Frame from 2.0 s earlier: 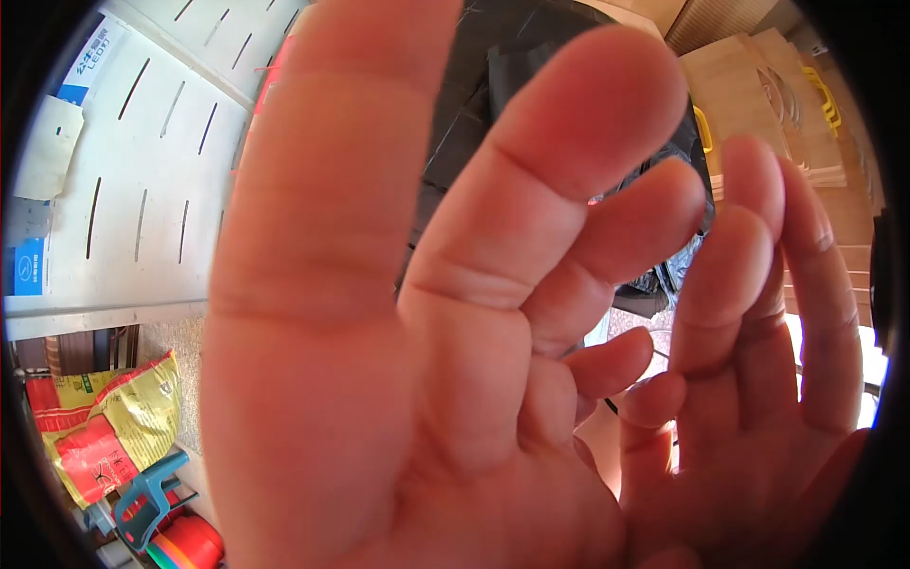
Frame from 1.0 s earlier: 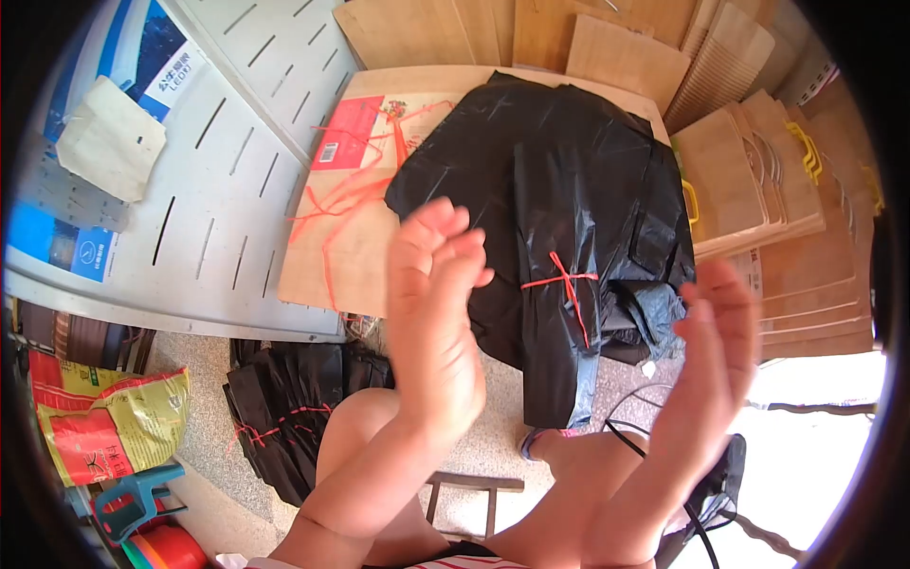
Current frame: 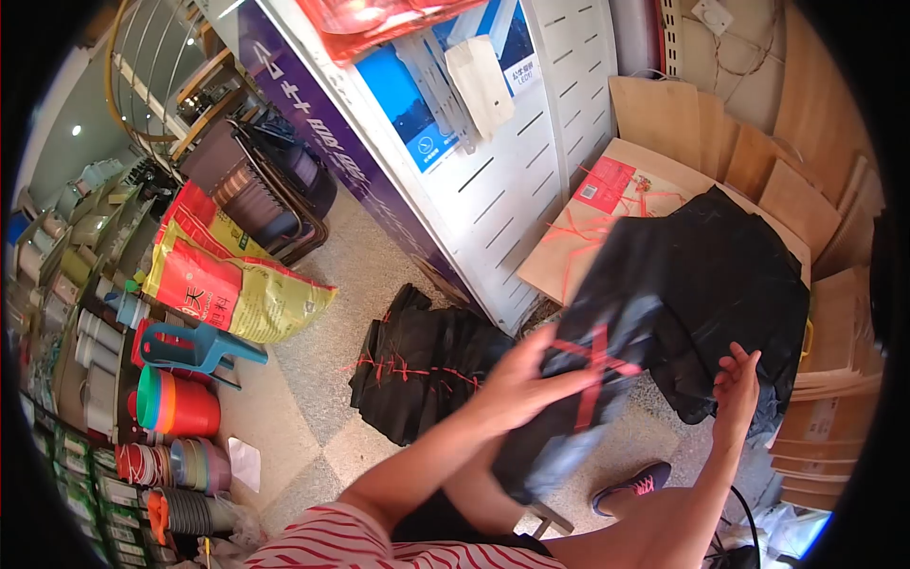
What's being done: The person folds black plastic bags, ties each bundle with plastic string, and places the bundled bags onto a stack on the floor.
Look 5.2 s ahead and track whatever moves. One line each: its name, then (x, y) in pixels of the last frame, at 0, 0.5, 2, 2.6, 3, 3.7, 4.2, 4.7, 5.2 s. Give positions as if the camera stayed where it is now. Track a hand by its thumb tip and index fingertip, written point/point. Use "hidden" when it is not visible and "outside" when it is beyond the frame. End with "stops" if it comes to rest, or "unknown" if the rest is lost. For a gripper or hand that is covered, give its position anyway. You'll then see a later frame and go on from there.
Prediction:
black bag bundle tied with red string: (593, 358) (370, 390) (422, 375) (427, 378) (439, 376) stops
left hand: (596, 378)/(591, 328) (372, 394)/(360, 372) (430, 380)/(417, 361) (443, 412)/(443, 386) (460, 404)/(462, 390) (680, 335)/(681, 319) (665, 307)/(663, 294) (678, 287)/(666, 295) (672, 289)/(662, 271)
right hand: (758, 350)/(733, 344) (743, 367)/(738, 357) (611, 445)/(627, 420) (619, 479)/(643, 452) (630, 476)/(657, 448) (737, 385)/(749, 375) (705, 364)/(727, 340) (732, 356)/(732, 349) (734, 381)/(733, 368)

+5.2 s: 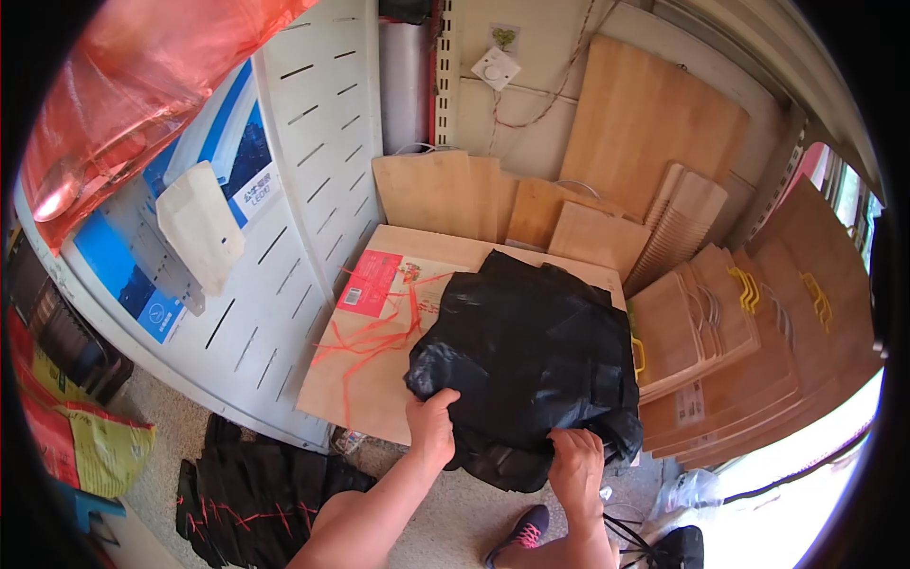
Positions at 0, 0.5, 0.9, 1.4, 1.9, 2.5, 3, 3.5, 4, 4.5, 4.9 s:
black plastic bags: (515, 350) (509, 365) (505, 365) (500, 368) (502, 367) (508, 370) (502, 378) (507, 375) (543, 373) (545, 381) (548, 394)
left hand: (456, 390)/(442, 373) (427, 381)/(416, 364) (425, 383)/(414, 365) (426, 387)/(417, 367) (426, 386)/(420, 370) (435, 391)/(425, 374) (442, 394)/(433, 377) (442, 383)/(426, 366) (503, 466)/(519, 444) (520, 462)/(544, 419) (551, 441)/(534, 414)
right hand: (560, 448)/(553, 438) (546, 456)/(540, 466) (622, 424)/(611, 431) (629, 402)/(627, 390) (595, 424)/(610, 427) (582, 416)/(581, 409) (527, 436)/(538, 410) (542, 425)/(567, 412) (564, 434)/(563, 422) (564, 442)/(563, 418) (556, 455)/(565, 414)

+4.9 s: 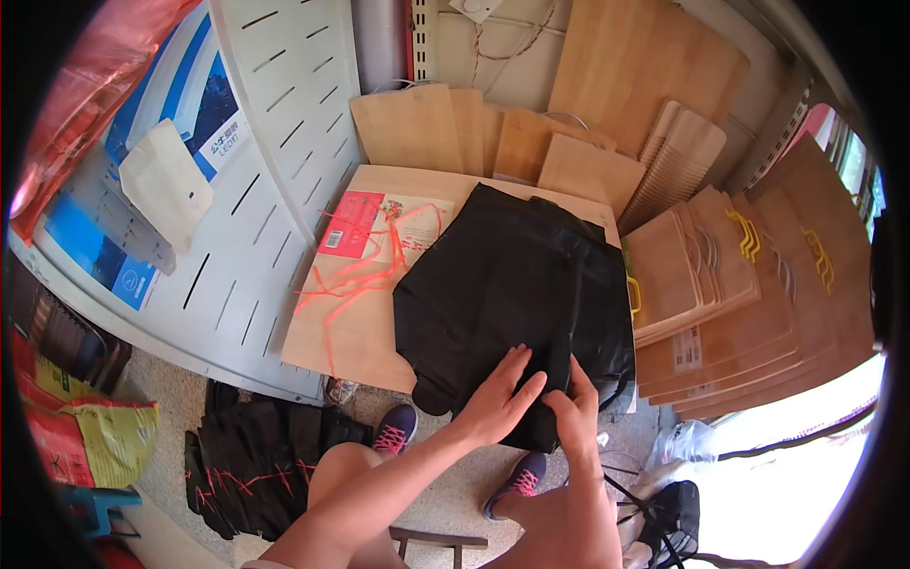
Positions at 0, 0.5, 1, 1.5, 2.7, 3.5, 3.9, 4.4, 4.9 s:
black plastic bags: (537, 327) (510, 329) (516, 356) (476, 349) (529, 360) (542, 367) (540, 374) (488, 377) (492, 364)
red plastic string: (330, 317) (330, 317) (330, 317) (330, 317) (330, 317) (346, 307) (551, 328) (596, 381) (566, 336)
left hand: (541, 379)/(523, 349) (490, 354)/(500, 352) (517, 384)/(518, 344) (535, 386)/(538, 336) (519, 412)/(528, 394) (338, 325)/(331, 317) (488, 354)/(489, 355) (501, 371)/(498, 370) (509, 355)/(506, 360)
right hand: (548, 394)/(556, 349) (518, 374)/(514, 351) (546, 363)/(529, 360) (573, 363)/(546, 355) (570, 360)/(551, 359) (570, 355)/(550, 349) (579, 366)/(564, 349) (535, 366)/(532, 350) (556, 334)/(533, 333)

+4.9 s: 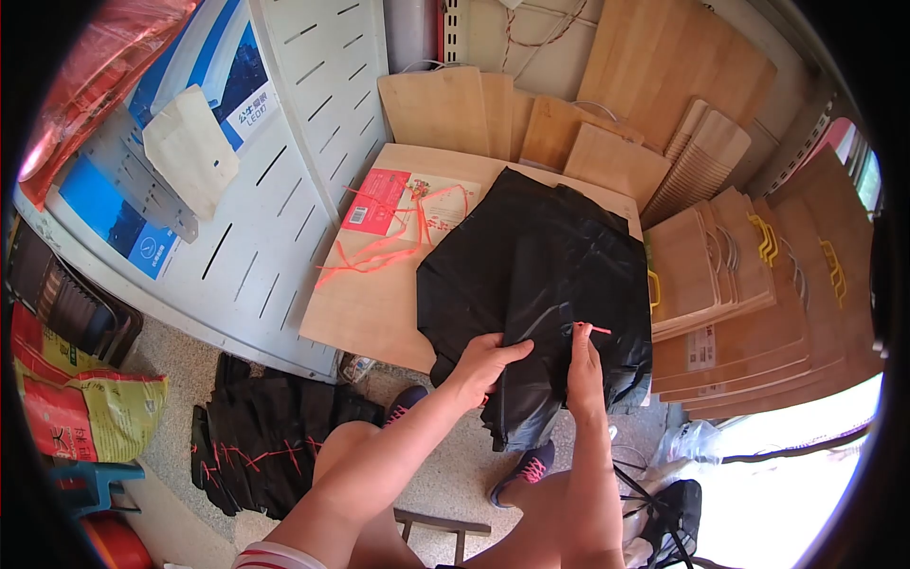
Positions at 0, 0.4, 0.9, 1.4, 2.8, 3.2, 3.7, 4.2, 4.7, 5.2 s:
black plastic bags: (537, 349) (559, 348) (554, 333) (554, 333) (563, 341) (554, 349) (558, 337) (566, 336) stops
red plastic string: (590, 329) (601, 330) (594, 327) (552, 325) (555, 331) (550, 339) (570, 333) (580, 333) stops
left hand: (534, 344)/(529, 349) (540, 341)/(540, 352) (514, 346)/(506, 342) (521, 308)/(523, 312) (512, 415)/(501, 418) (541, 429)/(539, 416) (514, 420)/(503, 404) (550, 446)/(540, 419) (545, 446)/(540, 445) (525, 423)/(528, 428)
right hand: (580, 326)/(556, 324) (580, 331)/(560, 339) (597, 323)/(593, 311) (551, 329)/(552, 316) (563, 326)/(553, 323) (569, 325)/(556, 321) (592, 327)/(581, 324) (607, 328)/(600, 319) stops

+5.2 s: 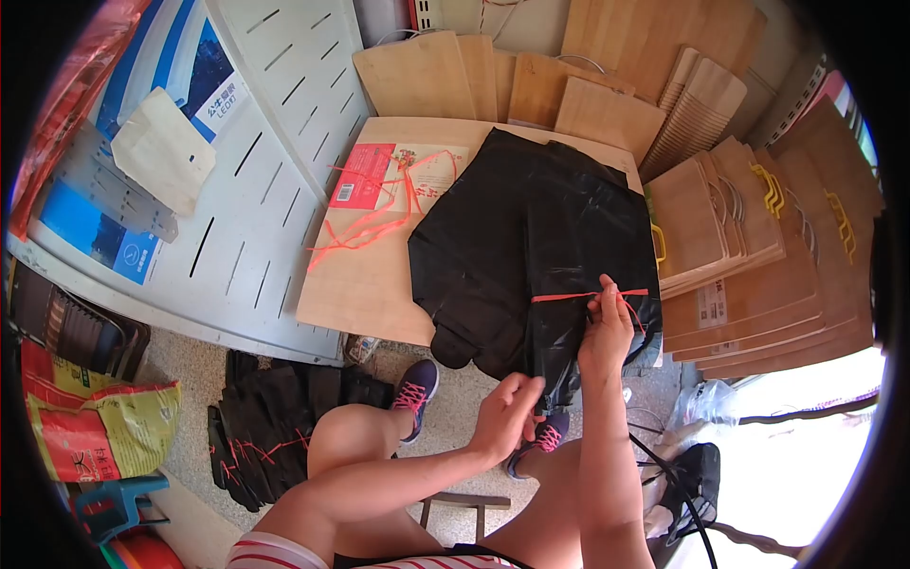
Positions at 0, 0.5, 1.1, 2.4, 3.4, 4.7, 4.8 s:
black plastic bags: (563, 299) (572, 308) (566, 300) (557, 330) (544, 317) (536, 318) (535, 319)
red plastic string: (580, 296) (588, 302) (585, 293) (562, 308) (547, 298) (541, 311) (540, 311)
left hand: (532, 392)/(535, 397) (550, 445)/(527, 456) (563, 407)/(569, 401) (557, 310)/(557, 309) (542, 299)/(537, 297) (533, 300)/(543, 280) (536, 302)/(547, 287)
right hand: (613, 285)/(604, 275) (622, 287)/(613, 277) (614, 284)/(603, 275) (578, 308)/(578, 307) (551, 302)/(556, 296) (547, 313)/(546, 304) (547, 317)/(548, 305)

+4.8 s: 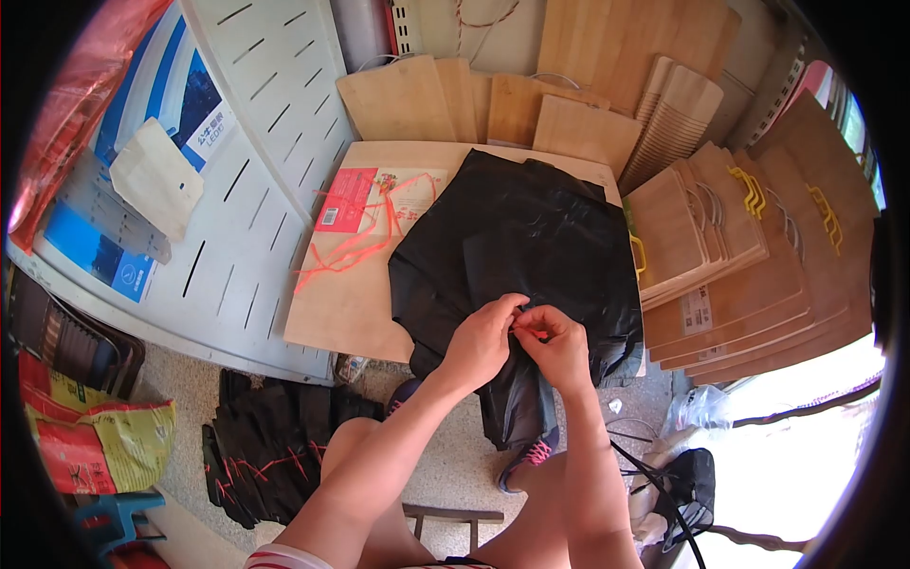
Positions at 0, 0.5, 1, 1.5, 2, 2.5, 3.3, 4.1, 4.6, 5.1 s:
black plastic bags: (509, 334) (497, 329) (492, 334) (495, 334) (353, 430) (225, 486) (235, 474) stops
red plastic string: (513, 326) (520, 314) (522, 317) (510, 322) (470, 384) (222, 493) (238, 481) hidden hidden hidden
black plastic bags: (491, 230) (491, 230) (491, 230) (491, 230) (491, 230) (491, 230) (491, 230) (514, 263) (503, 259) (504, 258)
left hand: (510, 317)/(520, 302) (508, 312)/(515, 301) (514, 318)/(517, 311) (475, 305)/(469, 304) (433, 390)/(423, 378) (220, 478)/(216, 466) (418, 310)/(381, 285) (419, 302)/(417, 303) (391, 292)/(390, 298) (431, 309)/(435, 291)
right hand: (521, 331)/(522, 320) (530, 320)/(530, 315) (529, 316)/(533, 313) (522, 327)/(550, 312) (512, 351)/(476, 335) (516, 358)/(488, 341) (590, 336)/(595, 325) (520, 376)/(539, 327) (520, 372)/(505, 337) (524, 344)/(525, 346)

